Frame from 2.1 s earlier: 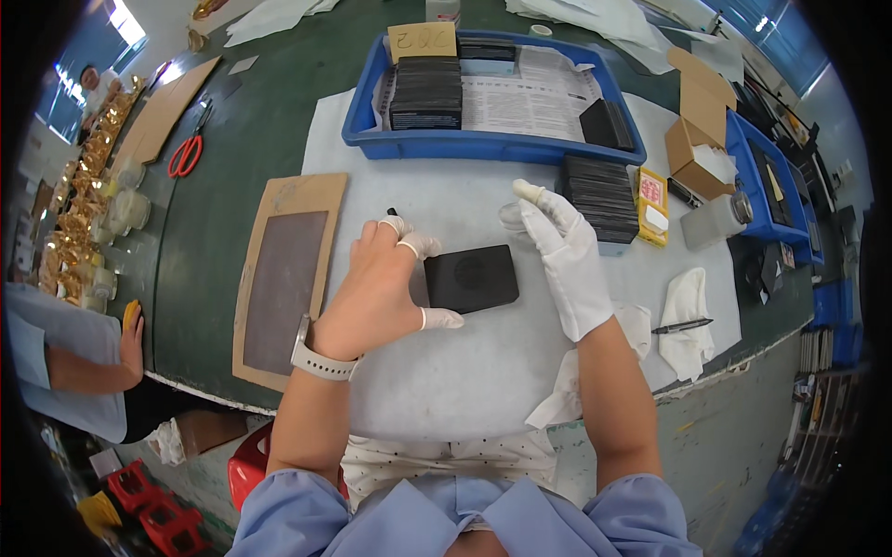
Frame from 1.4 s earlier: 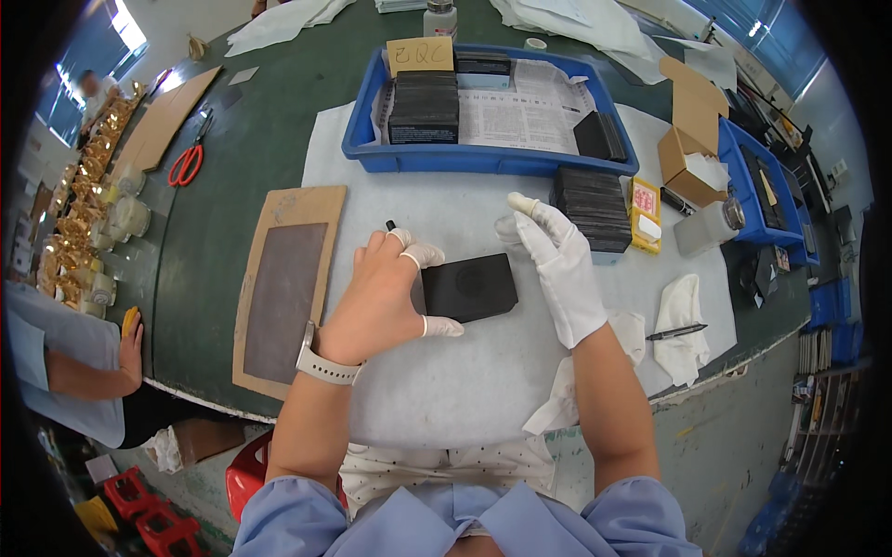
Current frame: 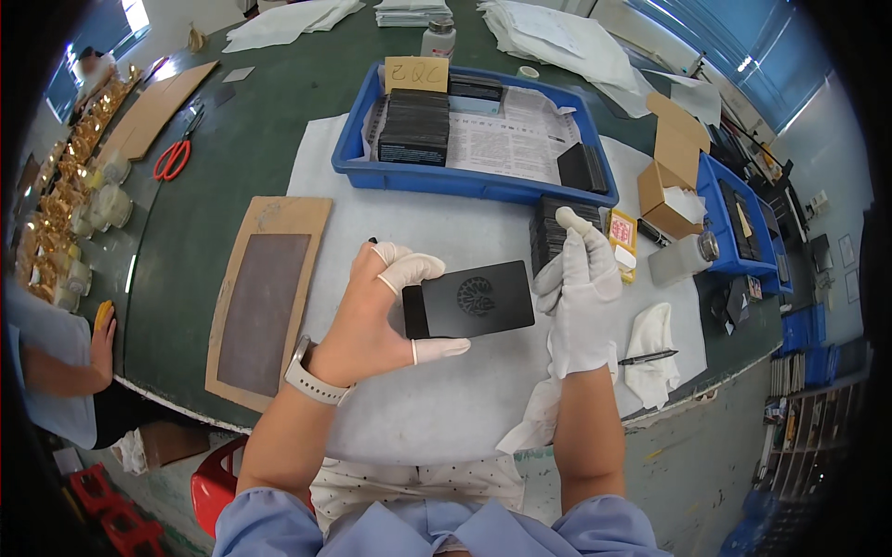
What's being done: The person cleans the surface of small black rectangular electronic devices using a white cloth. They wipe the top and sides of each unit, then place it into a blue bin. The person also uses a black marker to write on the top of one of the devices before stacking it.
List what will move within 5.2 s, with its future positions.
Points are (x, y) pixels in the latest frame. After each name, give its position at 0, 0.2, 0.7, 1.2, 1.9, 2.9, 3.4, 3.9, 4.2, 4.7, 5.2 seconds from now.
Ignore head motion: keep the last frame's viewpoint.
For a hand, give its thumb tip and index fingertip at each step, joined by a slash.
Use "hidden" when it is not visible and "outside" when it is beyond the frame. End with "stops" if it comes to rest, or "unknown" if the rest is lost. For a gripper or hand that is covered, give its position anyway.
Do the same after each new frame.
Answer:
black card with round logo and black-and-blue back: (477, 299) (478, 300) (474, 277) (456, 299) (480, 342) (483, 327) (477, 337) (456, 273) (452, 280) (485, 347) (493, 273)
left hand: (455, 344)/(439, 276) (454, 344)/(438, 276) (463, 335)/(418, 254) (480, 363)/(430, 246) (485, 398)/(475, 280) (448, 367)/(466, 302) (438, 365)/(465, 302) (482, 352)/(405, 231) (469, 341)/(418, 227) (475, 407)/(481, 281) (466, 349)/(435, 241)
right hand: (572, 234)/(561, 220) (570, 236)/(552, 220) (517, 263)/(529, 225) (467, 317)/(483, 244) (530, 258)/(520, 226) (555, 243)/(553, 222) (521, 268)/(513, 239) (496, 272)/(517, 225) (471, 296)/(496, 235) (541, 259)/(538, 223) (543, 248)/(555, 215)

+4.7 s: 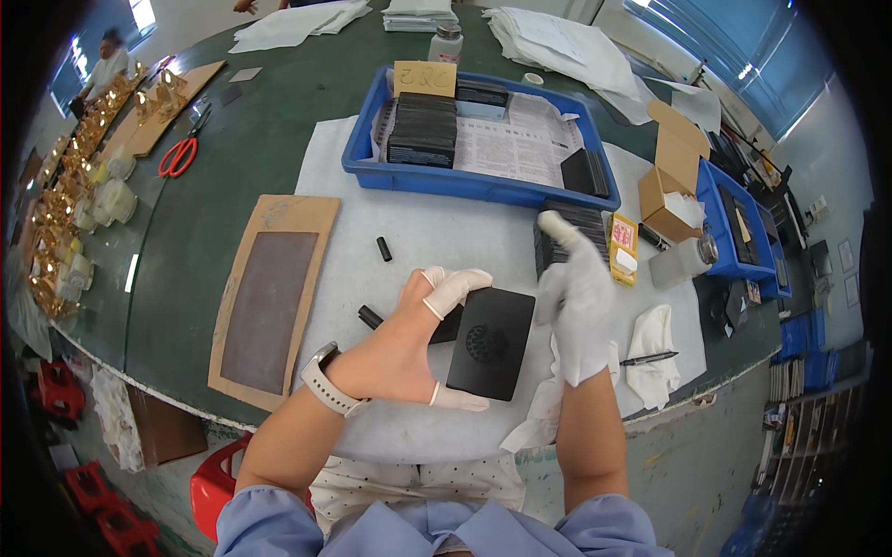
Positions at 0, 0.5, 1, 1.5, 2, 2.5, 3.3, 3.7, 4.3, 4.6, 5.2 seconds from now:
black card with round logo and black-and-blue back: (491, 344) (498, 273) (491, 285) (505, 282) (502, 280) (490, 274) (433, 356) (271, 296) (266, 310) (264, 316) (259, 329)
left hand: (480, 404)/(487, 279) (471, 348)/(442, 240) (479, 371)/(420, 205) (474, 358)/(432, 211) (478, 341)/(434, 222) (468, 325)/(420, 213) (417, 404)/(366, 298) (264, 387)/(201, 372) (275, 385)/(209, 368) stops
right hand: (546, 259)/(542, 224) (546, 249)/(558, 216) (542, 256)/(560, 217) (558, 255)/(578, 220) (554, 259)/(580, 219) (525, 268)/(567, 219) (432, 356)/(419, 269) (284, 294)/(253, 251) (294, 323)/(247, 301) (292, 318)/(251, 298) (288, 319)/(241, 300)

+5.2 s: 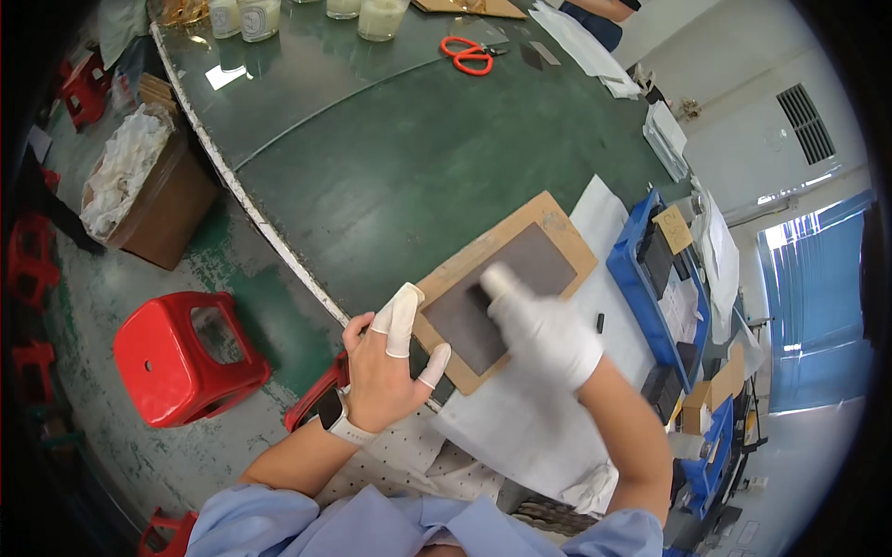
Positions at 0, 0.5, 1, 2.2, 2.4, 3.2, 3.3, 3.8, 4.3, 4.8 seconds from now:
black card with round logo and black-and-blue back: (481, 297) (585, 267) (563, 373) (569, 450) (583, 468) (567, 509) (566, 507) (555, 516) (552, 518) (557, 498)
left hand: (439, 348)/(410, 289) (445, 352)/(417, 297) (528, 442)/(525, 412) (535, 483)/(572, 420) (548, 489)/(602, 436) (537, 532)/(587, 477) (536, 533)/(585, 476) (518, 541)/(578, 490) (516, 547)/(573, 487) (528, 528)/(574, 466)
right hand: (513, 312)/(497, 264) (595, 267)/(617, 224) (565, 387)/(602, 340) (559, 466)/(581, 432) (572, 481)/(588, 448) (605, 497)/(615, 473) (610, 495)/(614, 476) (597, 498)/(615, 466) (617, 480)/(631, 460) (593, 506)/(609, 483)

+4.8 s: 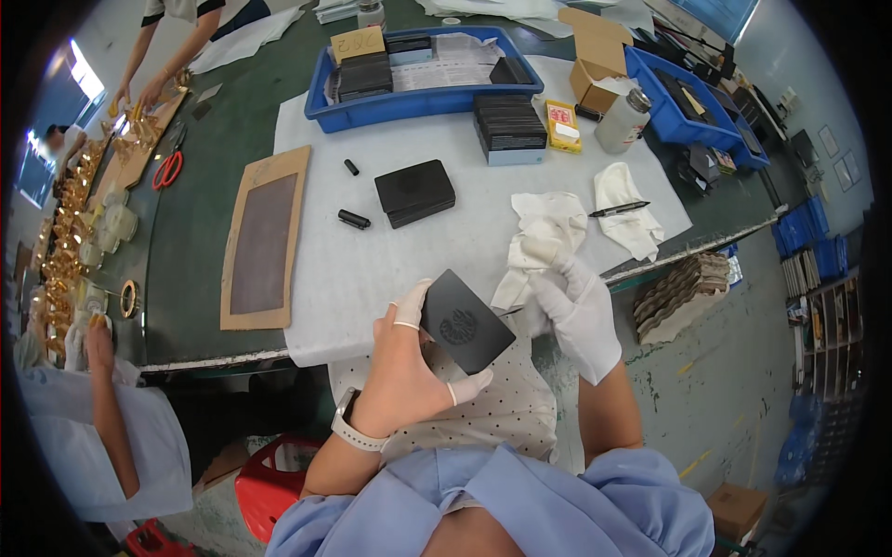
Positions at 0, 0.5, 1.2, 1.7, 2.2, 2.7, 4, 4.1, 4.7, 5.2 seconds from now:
black card with round logo and black-and-blue back: (466, 323) (460, 320) (477, 291) (444, 304) (437, 308) (451, 295) (473, 303) (470, 304) (475, 387) (413, 348)
left hand: (484, 375)/(435, 282) (483, 373)/(427, 284) (472, 370)/(404, 275) (451, 353)/(410, 297) (441, 354)/(403, 299) (463, 351)/(412, 273) (434, 357)/(394, 279) (433, 357)/(393, 279) (457, 394)/(490, 326) (447, 351)/(426, 299)
right hand: (526, 291)/(524, 251) (518, 291)/(524, 248) (504, 261)/(501, 228) (529, 238)/(524, 214) (512, 294)/(490, 241) (423, 343)/(417, 315) (499, 256)/(489, 232) (497, 258)/(489, 230) (446, 292)/(434, 268) (549, 220)/(553, 190)

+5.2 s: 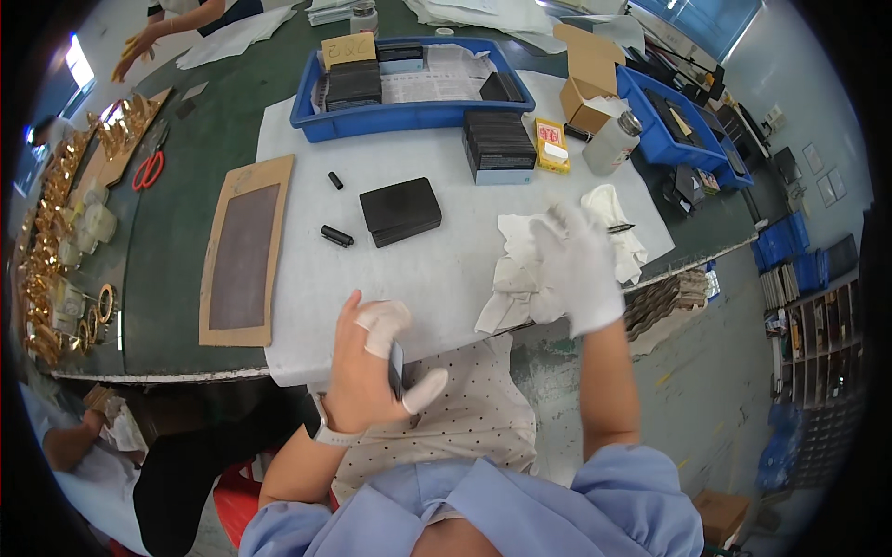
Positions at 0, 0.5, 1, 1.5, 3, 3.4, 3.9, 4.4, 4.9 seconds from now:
black card with round logo and black-and-blue back: (396, 372) (394, 327) (392, 328) (392, 321) (417, 321) (417, 320) (418, 319) (417, 319) (436, 342)
crumpled white cloth: (520, 274) (534, 266) (645, 263) (650, 179) (521, 277) (530, 273) (535, 280) (508, 290) (540, 269)
left hand: (431, 374)/(410, 323) (421, 329)/(392, 281) (419, 330)/(392, 282) (432, 338)/(378, 273) (427, 340)/(395, 289) (434, 338)/(395, 289) (429, 338)/(395, 289) (445, 332)/(396, 290) (453, 345)/(398, 279)
right hand: (534, 243)/(539, 213) (554, 222)/(557, 215) (735, 194)/(723, 201) (654, 138)/(641, 130) (453, 323)/(423, 292) (461, 305)/(426, 275) (466, 344)/(435, 309) (492, 270)/(470, 240) (429, 317)/(425, 256)

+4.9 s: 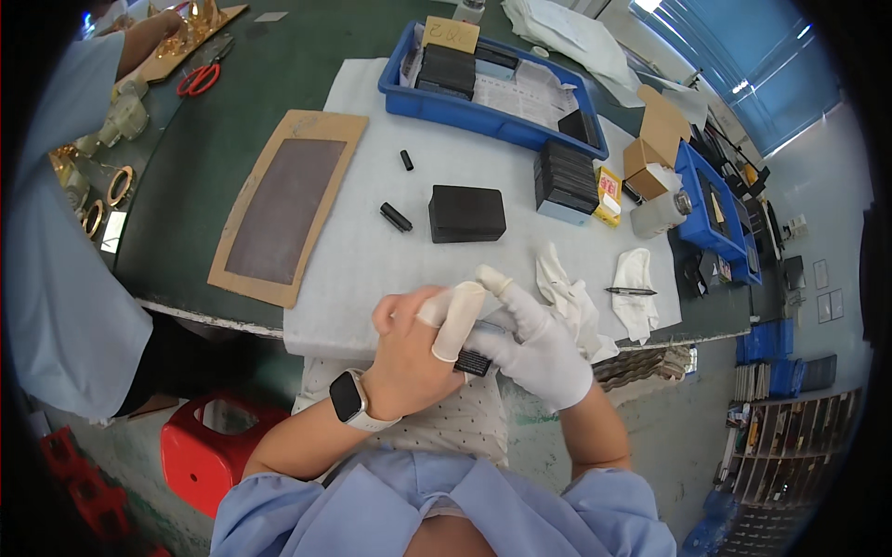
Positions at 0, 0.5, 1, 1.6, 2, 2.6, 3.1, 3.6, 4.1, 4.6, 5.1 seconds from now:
black card with round logo and black-and-blue back: (472, 354) (449, 313) (458, 346) (464, 383) (476, 347) (459, 342) (385, 317) (348, 261) (296, 232) (278, 163) (304, 174)
left hand: (480, 359)/(460, 285) (451, 374)/(407, 290) (447, 391)/(442, 319) (447, 422)/(462, 353) (429, 391)/(386, 289) (431, 393)/(370, 292) (391, 364)/(292, 291) (375, 358)/(297, 310) (359, 327)/(334, 336) (365, 333)/(338, 342) (365, 336)/(337, 343)
right hand: (474, 328)/(485, 268) (420, 359)/(426, 316) (466, 344)/(474, 308) (519, 299)/(524, 257) (515, 308)/(518, 267) (498, 298)/(497, 257) (502, 287)/(512, 240) (325, 340)/(318, 319) (281, 278)/(332, 282) (240, 137)/(297, 176) (268, 130)/(307, 160)

